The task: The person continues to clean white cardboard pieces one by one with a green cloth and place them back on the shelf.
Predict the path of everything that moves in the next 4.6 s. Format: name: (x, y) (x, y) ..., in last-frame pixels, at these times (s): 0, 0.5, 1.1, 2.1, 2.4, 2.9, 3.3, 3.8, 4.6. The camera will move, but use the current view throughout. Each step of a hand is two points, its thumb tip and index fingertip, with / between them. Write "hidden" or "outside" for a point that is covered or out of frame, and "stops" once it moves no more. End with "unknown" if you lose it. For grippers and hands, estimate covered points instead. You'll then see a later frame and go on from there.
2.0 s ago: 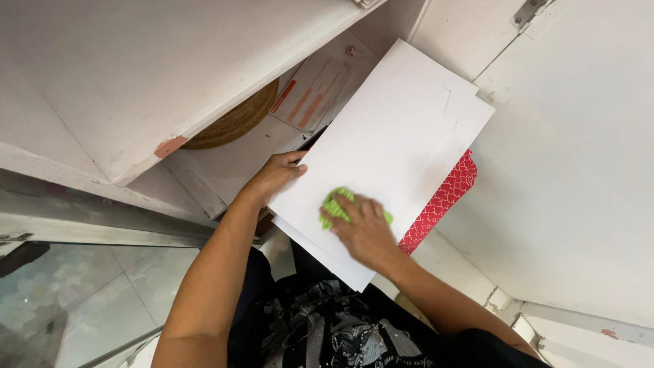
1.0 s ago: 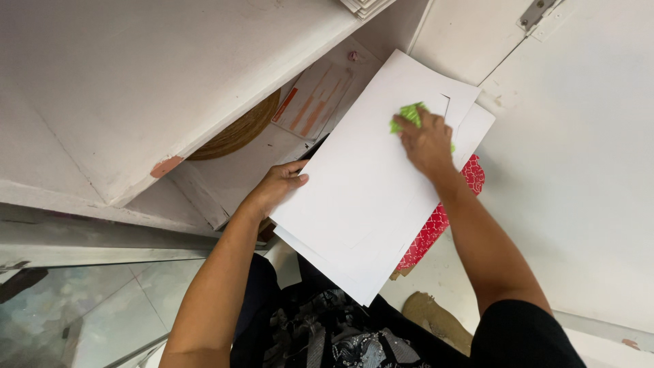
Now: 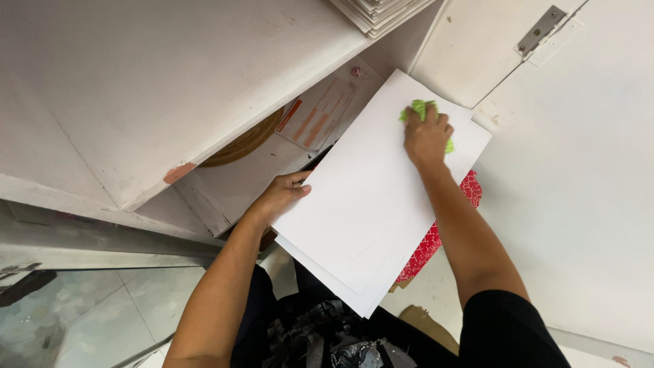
green cloth: (422, 114) (326, 157) (368, 105) (410, 80) (429, 87) (419, 118) (374, 153) (301, 228) (374, 172)
left hand: (309, 188)/(312, 174) (307, 189)/(309, 174) (307, 187)/(309, 174) (304, 187)/(307, 175) (305, 188)/(307, 176) (305, 190)/(307, 177) (305, 188)/(309, 177) (294, 169)/(305, 178) (308, 193)/(310, 181)
right hand: (408, 125)/(409, 111) (315, 177)/(307, 164) (359, 119)/(356, 110) (399, 91)/(398, 85) (418, 99)/(418, 90) (406, 132)/(406, 119) (362, 170)/(358, 153) (291, 256)/(289, 241) (368, 195)/(357, 177)

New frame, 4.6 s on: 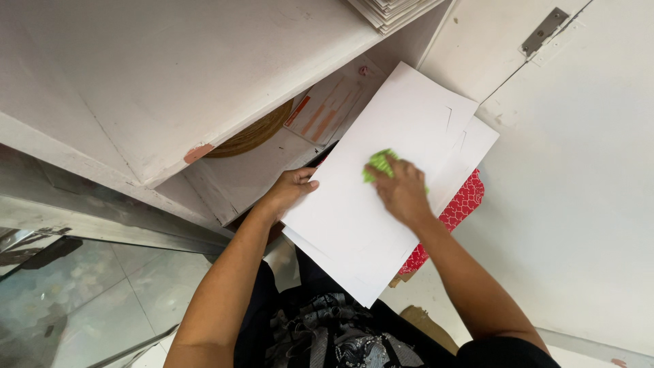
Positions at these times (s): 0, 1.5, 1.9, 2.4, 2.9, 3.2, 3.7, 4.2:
green cloth: (382, 165) (338, 248) (354, 213) (401, 141) (434, 100) (440, 92) (426, 103) (359, 180)
right hand: (376, 187)/(366, 169) (335, 278)/(321, 258) (348, 238)/(337, 222) (392, 158)/(385, 142) (422, 111)/(423, 100) (427, 102)/(429, 94) (412, 115)/(414, 103) (351, 199)/(342, 182)

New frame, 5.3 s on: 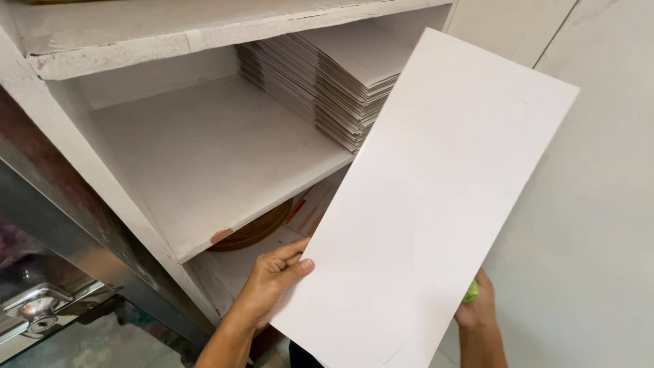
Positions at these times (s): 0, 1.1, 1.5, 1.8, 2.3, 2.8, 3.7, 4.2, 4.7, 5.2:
green cloth: (470, 291) (424, 252) (445, 211) (455, 188) (428, 140) (419, 116) (405, 94) (402, 93) (403, 96) (416, 135)
white cardboard sheet: (424, 199) (366, 154) (373, 121) (371, 93) (378, 70) (378, 58) (375, 51) (374, 50) (373, 51) (368, 53)
left hand: (312, 265)/(317, 236) (306, 180)/(305, 162) (323, 137)/(313, 125) (330, 108)/(314, 99) (341, 83)/(314, 76) (349, 68)/(317, 61) (343, 56)/(312, 44) (345, 59)/(315, 47) (356, 79)/(329, 62) (354, 124)/(331, 100)
right hand: (467, 261)/(456, 259) (447, 213)/(426, 200) (477, 183)/(449, 165) (490, 172)/(480, 150) (454, 121)/(447, 107) (442, 95)/(437, 83) (422, 74)/(422, 68) (412, 73)/(414, 65) (412, 74)/(412, 64) (428, 113)/(423, 106)

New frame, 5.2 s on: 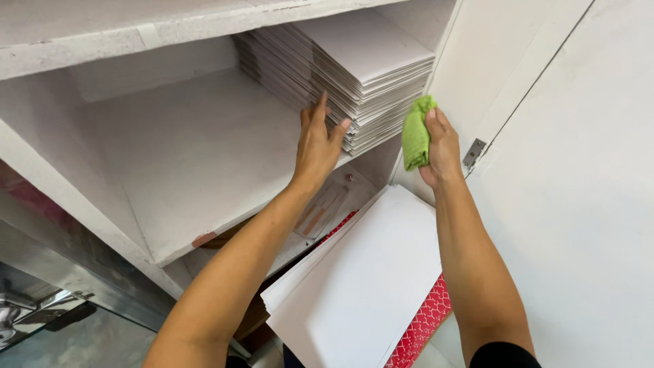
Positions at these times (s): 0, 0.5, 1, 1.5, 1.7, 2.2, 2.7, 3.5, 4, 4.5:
green cloth: (416, 133) (393, 226) (383, 252) (378, 249) (378, 249) (385, 247) (335, 282) (405, 204) (404, 197) (396, 191)
left hand: (346, 121)/(324, 95) (340, 223)/(339, 204) (313, 261)/(317, 257) (315, 271)/(312, 271) (314, 271)/(312, 270) (319, 282)/(319, 268) (314, 271)/(316, 261) (313, 271)/(315, 260) stops
right hand: (429, 110)/(425, 102) (395, 213)/(394, 200) (377, 255)/(375, 237) (369, 258)/(368, 241) (370, 258)/(369, 241) (375, 254)/(377, 239) (325, 303)/(317, 282) (397, 214)/(398, 204) (393, 204)/(395, 197) (383, 198)/(386, 194)

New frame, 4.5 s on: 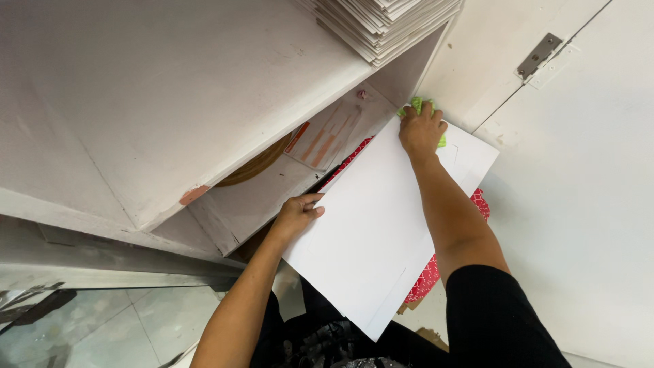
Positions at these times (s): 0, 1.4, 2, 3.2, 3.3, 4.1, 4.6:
green cloth: (419, 108) (420, 188) (460, 134) (352, 231) (359, 215) (400, 130) (349, 184)
right hand: (403, 118)/(406, 111) (412, 207)/(407, 190) (445, 143)/(448, 132) (343, 255)/(335, 240) (351, 238)/(342, 221) (387, 141)/(388, 129) (341, 204)/(335, 188)

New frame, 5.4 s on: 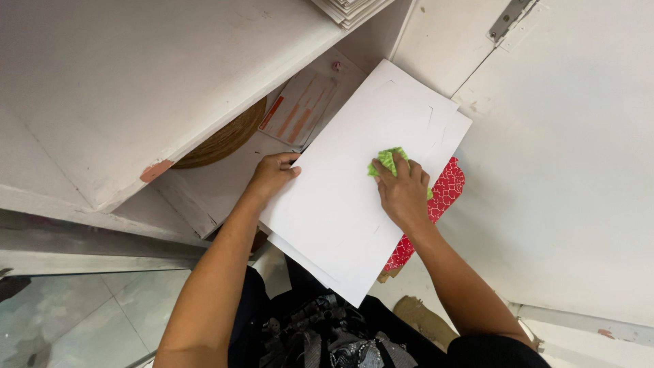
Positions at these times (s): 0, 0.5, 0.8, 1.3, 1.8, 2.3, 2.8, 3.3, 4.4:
green cloth: (390, 164) (387, 165) (350, 186) (295, 211) (329, 138) (299, 171) (284, 202) (287, 238) (386, 144)
left hand: (297, 169)/(298, 156) (285, 179)/(289, 170) (286, 178)/(290, 170) (283, 173)/(290, 168) (282, 166)/(292, 173) (267, 158)/(291, 179) (265, 158)/(288, 173) (291, 187)/(292, 173) (294, 184)/(295, 171)
right hand: (380, 181)/(376, 166) (377, 178)/(375, 163) (338, 206)/(335, 187) (289, 234)/(280, 220) (319, 154)/(316, 137) (288, 191)/(285, 172) (275, 226)/(270, 210) (281, 263)/(276, 252) (376, 161)/(371, 144)

